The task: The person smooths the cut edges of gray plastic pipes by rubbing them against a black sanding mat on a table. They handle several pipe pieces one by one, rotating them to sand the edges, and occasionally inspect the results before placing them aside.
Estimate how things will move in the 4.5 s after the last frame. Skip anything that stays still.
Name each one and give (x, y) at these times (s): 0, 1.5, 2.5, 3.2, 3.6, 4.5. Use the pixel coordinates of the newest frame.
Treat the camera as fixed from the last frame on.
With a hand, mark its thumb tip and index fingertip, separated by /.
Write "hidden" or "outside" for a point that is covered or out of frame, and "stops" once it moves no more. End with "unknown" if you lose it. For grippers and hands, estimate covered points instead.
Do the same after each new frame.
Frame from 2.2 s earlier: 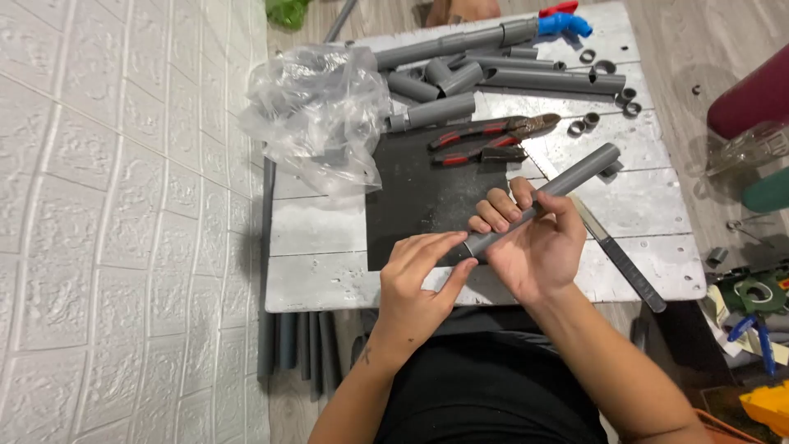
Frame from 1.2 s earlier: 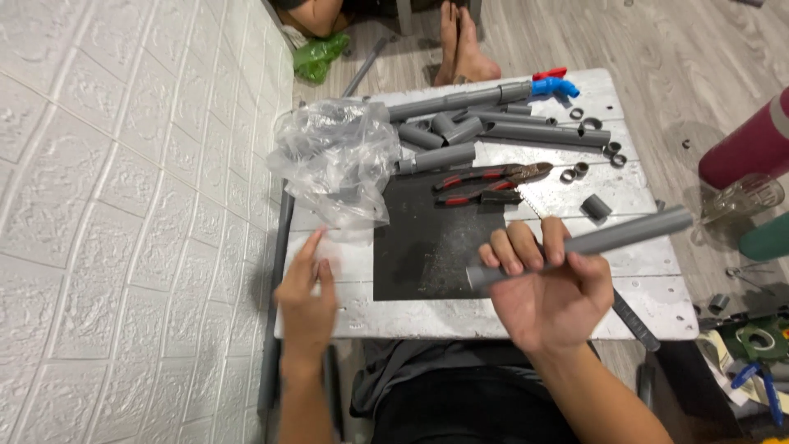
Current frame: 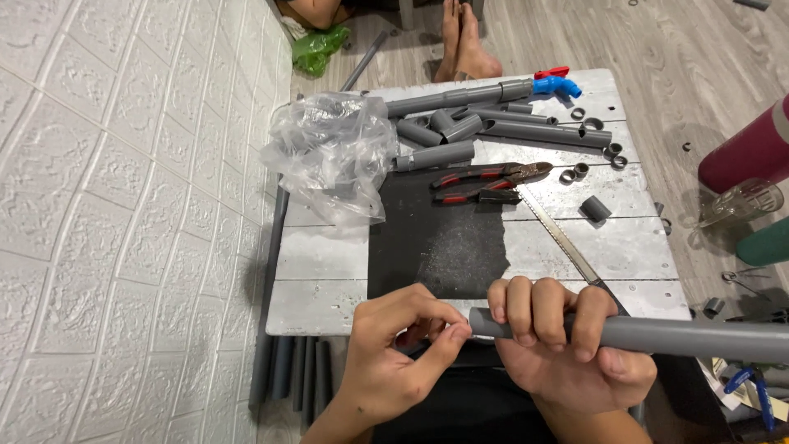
gray plastic pipe: (623, 333) (564, 353) (489, 231) (493, 243) (497, 236) (473, 223)
left hand: (462, 332)/(460, 334) (420, 303)/(419, 302) (457, 275)/(433, 229) (456, 269)/(432, 227) stops
right hand: (603, 353)/(587, 358) (531, 372)/(521, 367) (482, 212)/(481, 218) (484, 206)/(476, 248) (491, 196)/(480, 237) (464, 185)/(462, 231)

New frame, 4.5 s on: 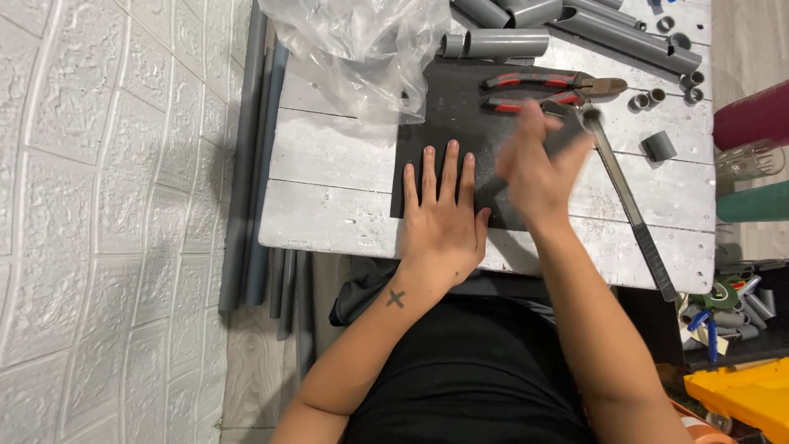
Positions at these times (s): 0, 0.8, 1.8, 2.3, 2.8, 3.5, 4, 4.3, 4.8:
gray plastic pipe: (538, 158) (539, 158) (582, 128) (597, 159) (560, 172) (595, 144) (572, 175) (589, 132) (581, 171)
right hand: (542, 104)/(517, 165) (531, 116)/(522, 168) (584, 78)/(546, 130) (592, 106)/(579, 159) (552, 128)/(543, 180) (581, 98)/(562, 154) (569, 132)/(559, 156) (577, 92)/(574, 102) (574, 122)/(535, 181)

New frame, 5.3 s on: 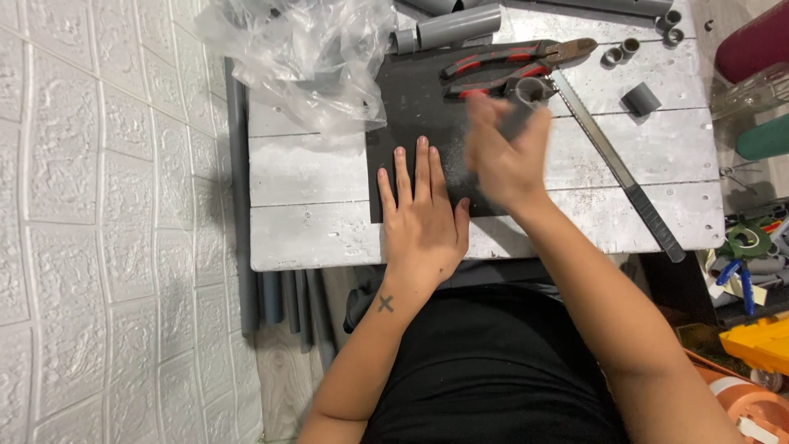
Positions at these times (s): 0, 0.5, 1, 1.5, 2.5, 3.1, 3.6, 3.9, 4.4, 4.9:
gray plastic pipe: (505, 136) (506, 114) (545, 104) (545, 137) (498, 112) (549, 130) (512, 117) (541, 137) (506, 115) (520, 99)
right hand: (480, 99)/(469, 164) (483, 70)/(480, 124) (525, 65)/(527, 73) (522, 95)/(511, 137) (465, 74)/(470, 124) (528, 87)/(523, 149) (482, 83)/(479, 134) (517, 99)/(504, 132) (476, 78)/(472, 134) (498, 52)/(491, 105)

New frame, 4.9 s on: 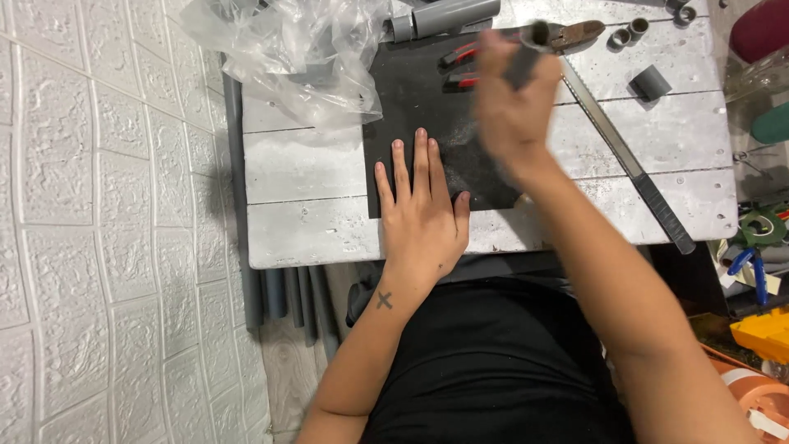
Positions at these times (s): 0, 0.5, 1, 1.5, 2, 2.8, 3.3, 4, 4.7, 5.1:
gray plastic pipe: (513, 86) (556, 95) (547, 118) (511, 90) (529, 69) (600, 133) (629, 83) (534, 96) outside outside
left hand: (465, 196)/(429, 143) (468, 194)/(430, 140) (467, 196)/(430, 141) (468, 194)/(430, 142) (468, 196)/(432, 144) (531, 198)/(528, 152) (537, 213)/(526, 214) (502, 179)/(531, 128) outside outside
right hand: (488, 37)/(484, 94) (536, 48)/(526, 90) (527, 74)/(517, 136) (482, 48)/(483, 111) (515, 31)/(510, 50) (662, 97)/(647, 110) (638, 60)/outside (549, 38)/outside outside outside

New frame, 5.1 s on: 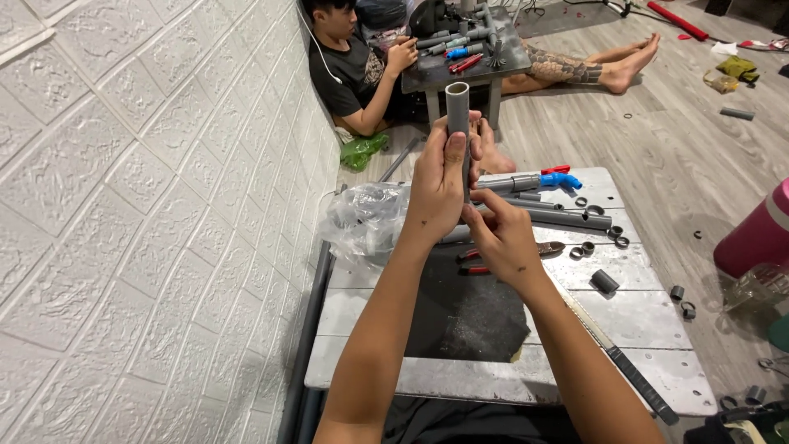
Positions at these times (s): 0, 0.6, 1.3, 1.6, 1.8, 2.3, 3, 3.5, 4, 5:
gray plastic pipe: (459, 146) (456, 149) (516, 237) (512, 280) (505, 283) (507, 300) (521, 290) (506, 302) (491, 290) (556, 267)
left hand: (457, 132)/(479, 117) (457, 137)/(479, 129) (483, 262)/(479, 241) (485, 322)/(456, 282) (501, 331)/(458, 283) (501, 337)/(457, 284) (504, 336)/(458, 293) (500, 339)/(458, 285) (503, 333)/(460, 287) (496, 333)/(471, 291)
right hand: (466, 209)/(458, 206) (463, 209)/(453, 205) (536, 215)/(519, 228) (490, 261)/(502, 290) (477, 266)/(495, 304) (488, 288)/(502, 315) (499, 274)/(514, 303) (480, 294)/(504, 322) (463, 279)/(484, 308) (552, 244)/(562, 272)

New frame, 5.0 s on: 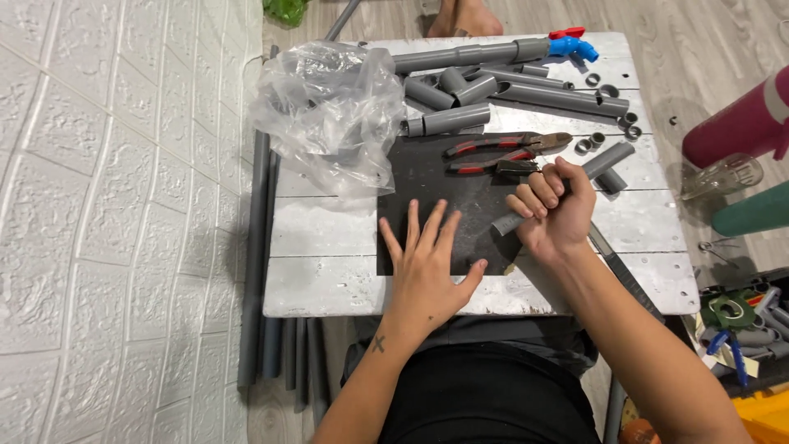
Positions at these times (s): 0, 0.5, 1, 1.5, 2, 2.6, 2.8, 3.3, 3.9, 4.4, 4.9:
gray plastic pipe: (562, 189) (566, 218) (581, 265) (600, 300) (603, 310) (580, 280) (562, 268) (567, 254) (588, 291) (561, 327) (560, 311)
left hand: (484, 265)/(457, 215) (490, 253)/(480, 219) (480, 288)/(475, 258) (484, 318)/(478, 278) (480, 323)/(479, 303) (250, 303)/(265, 355) (371, 347)/(360, 259) (469, 295)/(460, 281) (463, 288)/(454, 281) (450, 294)/(453, 292) (343, 278)/(356, 294)
right hand: (562, 160)/(567, 195) (584, 198)/(567, 223) (594, 250)/(582, 287) (618, 286)/(603, 327) (619, 294)/(603, 338) (606, 260)/(598, 301) (591, 249)/(587, 276) (552, 266)/(573, 229) (551, 298)/(572, 285) (514, 324)/(506, 295) (530, 310)/(515, 281)

